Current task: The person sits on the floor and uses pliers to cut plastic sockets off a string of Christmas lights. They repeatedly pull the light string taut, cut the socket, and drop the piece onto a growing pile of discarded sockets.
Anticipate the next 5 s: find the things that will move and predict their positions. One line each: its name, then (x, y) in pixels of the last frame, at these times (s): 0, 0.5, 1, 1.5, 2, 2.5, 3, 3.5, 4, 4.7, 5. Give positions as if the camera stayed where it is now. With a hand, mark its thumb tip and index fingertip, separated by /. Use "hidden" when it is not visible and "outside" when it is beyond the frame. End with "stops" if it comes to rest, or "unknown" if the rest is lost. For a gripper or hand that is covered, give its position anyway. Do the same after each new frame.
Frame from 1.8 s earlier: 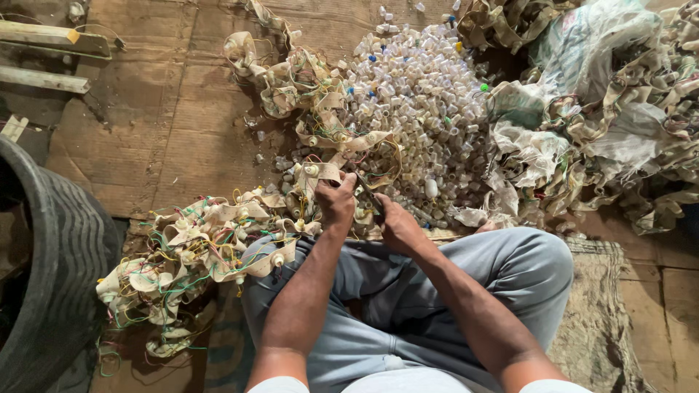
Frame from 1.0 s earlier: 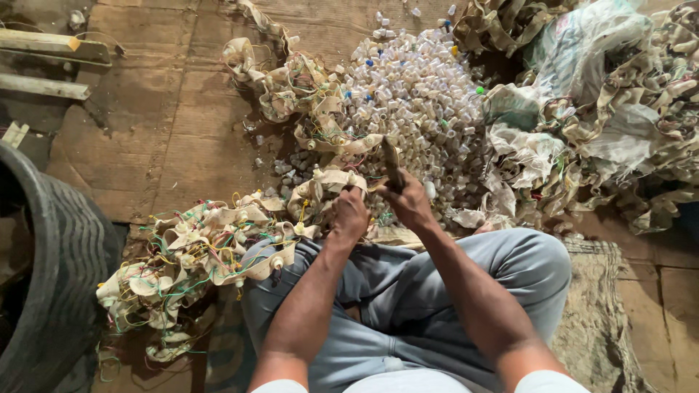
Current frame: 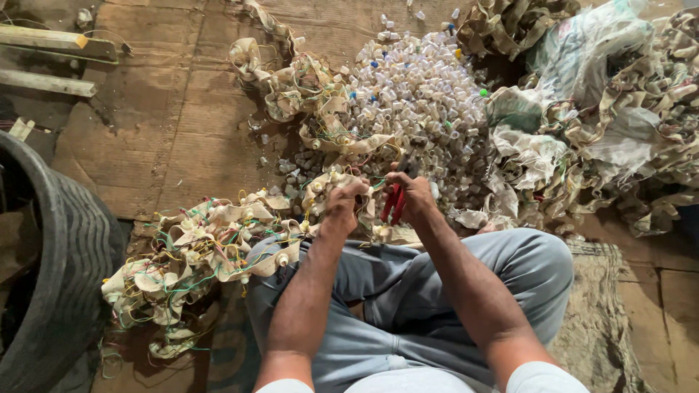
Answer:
red-handled pliers: (399, 188) (394, 197) (405, 200) (399, 197) (386, 203) (387, 207) (388, 209) (387, 210) (395, 215) (387, 204) (386, 205)
left hand: (365, 187)/(366, 183) (361, 185)/(360, 186) (365, 181)/(365, 177) (356, 175)/(356, 174) (362, 176)/(361, 174) (364, 179)/(361, 179) (358, 192)/(356, 193) (363, 184)/(364, 181) (356, 173)/(359, 173) (359, 176)/(361, 174) (359, 178)/(363, 181)
right hand: (390, 180)/(391, 171) (388, 193)/(389, 201) (396, 207)/(397, 205) (394, 219)/(388, 214) (388, 225)/(389, 224) (396, 233)/(396, 232) (396, 236)/(398, 235) (391, 230)/(389, 230) (384, 208)/(387, 223) (398, 224)/(395, 224) (397, 225)/(396, 222)

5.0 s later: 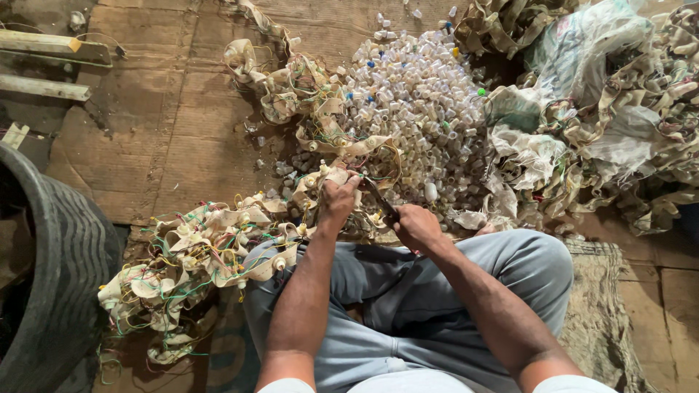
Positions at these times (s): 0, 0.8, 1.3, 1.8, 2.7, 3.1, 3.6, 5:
red-handled pliers: (384, 204) (384, 206) (389, 206) (386, 207) (391, 204) (396, 206) (417, 186) (401, 178)
Christmas light string on beige fabric strip: (333, 176) (332, 179) (336, 178) (337, 177) (332, 177) (330, 178) (340, 185) (347, 188)
left hand: (357, 177)/(361, 180) (357, 185)/(356, 184) (360, 187)/(360, 188) (357, 189)/(362, 179) (352, 184)/(353, 174) (355, 185)/(350, 171) (364, 202)/(358, 214) (381, 194)/(378, 195)
right hand: (395, 224)/(395, 222) (397, 224)/(390, 220) (401, 221)/(396, 210) (398, 220)/(390, 204) (383, 212)/(385, 214) (389, 204)/(393, 213) (412, 183)/(409, 172) (382, 190)/(383, 188)

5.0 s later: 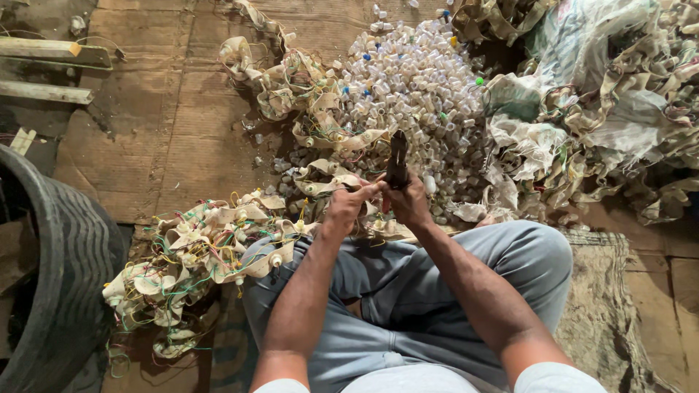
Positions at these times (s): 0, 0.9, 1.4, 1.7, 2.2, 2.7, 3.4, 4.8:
red-handled pliers: (398, 170) (406, 172) (395, 164) (379, 197) (375, 201) (376, 199) (381, 187) (399, 163)
Christmas light string on beige fabric strip: (344, 182) (336, 172) (329, 176) (317, 176) (319, 173) (318, 171) (320, 171) (356, 174)
left hand: (378, 187)/(375, 188) (355, 172)/(357, 172) (343, 175)/(344, 183) (330, 171)/(336, 179) (334, 170)/(332, 195) (341, 171)/(341, 171) (343, 175)/(347, 171) (373, 183)/(370, 178)
right hand: (379, 183)/(380, 181) (401, 190)/(401, 188) (396, 186)/(390, 201) (382, 217)/(386, 215) (378, 222)/(389, 224) (377, 221)/(389, 221) (378, 204)/(385, 214) (386, 182)/(391, 177)

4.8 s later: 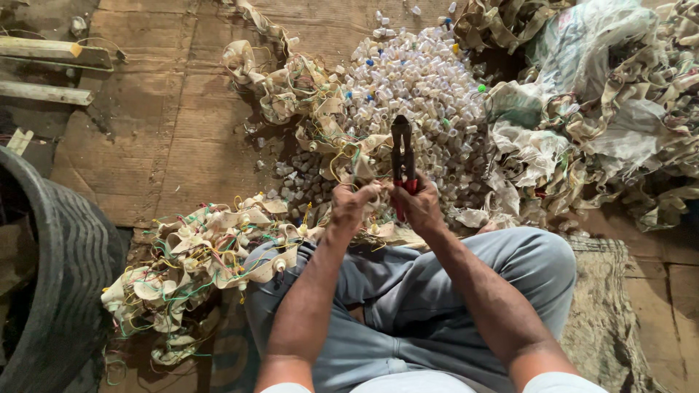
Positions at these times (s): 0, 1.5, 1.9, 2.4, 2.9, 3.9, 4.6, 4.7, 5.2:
red-handled pliers: (403, 167) (380, 203) (381, 202) (380, 195) (405, 177) (394, 168) (397, 164) (397, 164) (384, 191)
Christmas light string on beige fabric strip: (359, 178) (335, 168) (336, 169) (338, 166) (347, 170) (367, 181) (365, 182) (368, 183) (334, 168)
left hand: (377, 187)/(373, 182) (345, 174)/(337, 171) (348, 178)/(348, 172) (350, 176)/(349, 163) (359, 185)/(361, 176) (370, 187)/(370, 181) (370, 195)/(364, 180) (376, 193)/(366, 178) (341, 172)/(331, 162)
right hand: (390, 186)/(395, 181) (387, 222)/(383, 202) (390, 219)/(386, 200) (392, 212)/(383, 205) (387, 189)/(385, 192) (387, 194)/(390, 179) (387, 192)/(392, 178) (388, 191)/(391, 176) (382, 199)/(382, 197)

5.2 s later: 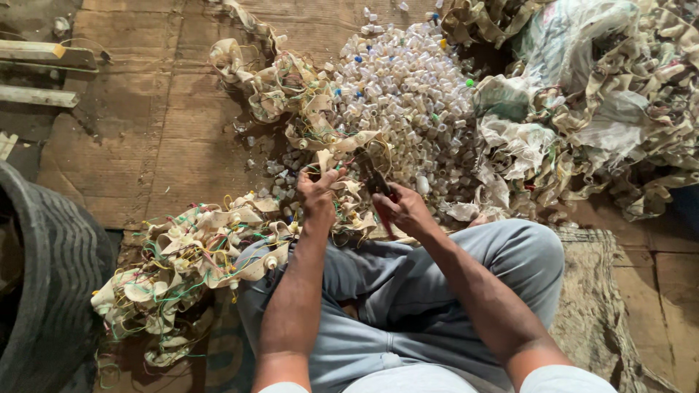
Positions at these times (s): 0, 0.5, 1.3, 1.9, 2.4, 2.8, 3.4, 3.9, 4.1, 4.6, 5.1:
red-handled pliers: (378, 189) (372, 196) (376, 199) (392, 190) (404, 165) (390, 163) (395, 162) (387, 187) (382, 193) (376, 197) (375, 196)
Christmas light string on beige fabric strip: (328, 166) (326, 164) (339, 164) (342, 166) (368, 187) (361, 185) (365, 183) (342, 175) (340, 170) stops
left hand: (334, 170)/(324, 160) (337, 169)/(323, 159) (346, 176)/(335, 162) (343, 177)/(351, 169) (355, 184)/(363, 186) (367, 188)/(354, 183) (375, 192)/(379, 180) (351, 173)/(346, 170) (345, 172)/(340, 168) (351, 174)/(346, 169) (345, 181)/(348, 171)
right hand: (376, 196)/(376, 195) (376, 215)/(388, 214) (376, 221)/(385, 202) (385, 197)/(381, 194) (385, 181)/(391, 176) (376, 191)/(384, 182) (384, 185)/(389, 176) (382, 196)/(382, 186) (383, 206)/(382, 205) (380, 215)/(378, 204) (389, 214)/(379, 195)

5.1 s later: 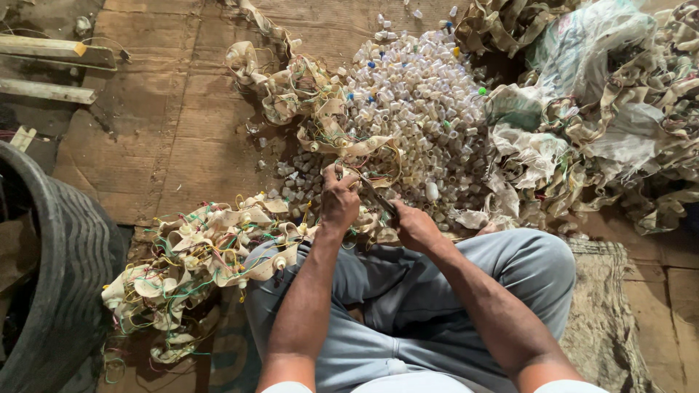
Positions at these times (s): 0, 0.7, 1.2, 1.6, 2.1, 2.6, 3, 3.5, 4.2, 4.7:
red-handled pliers: (383, 203) (398, 201) (397, 183) (408, 186) (407, 179) (416, 185) (417, 179) (410, 206) (402, 203) (395, 206)
Christmas light string on beige fabric strip: (347, 175) (349, 176) (367, 201) (371, 203) (374, 189) (391, 209) (384, 203) (353, 174) stops
left hand: (354, 188)/(357, 177) (351, 186)/(351, 181) (364, 214)/(361, 208) (363, 213)/(364, 207) (395, 207)/(391, 176) (401, 211)/(396, 192) (389, 205)/(387, 196) (359, 183)/(361, 177) (357, 178)/(359, 178) (362, 181)/(362, 179)
right hand: (397, 221)/(387, 202) (388, 198)/(392, 208) (383, 192)/(386, 189) (391, 198)/(397, 189) (397, 201)/(399, 185) (405, 204)/(405, 190) (401, 194)/(405, 184) (405, 213)/(407, 202) (415, 222)/(406, 218) (418, 232)/(398, 211)

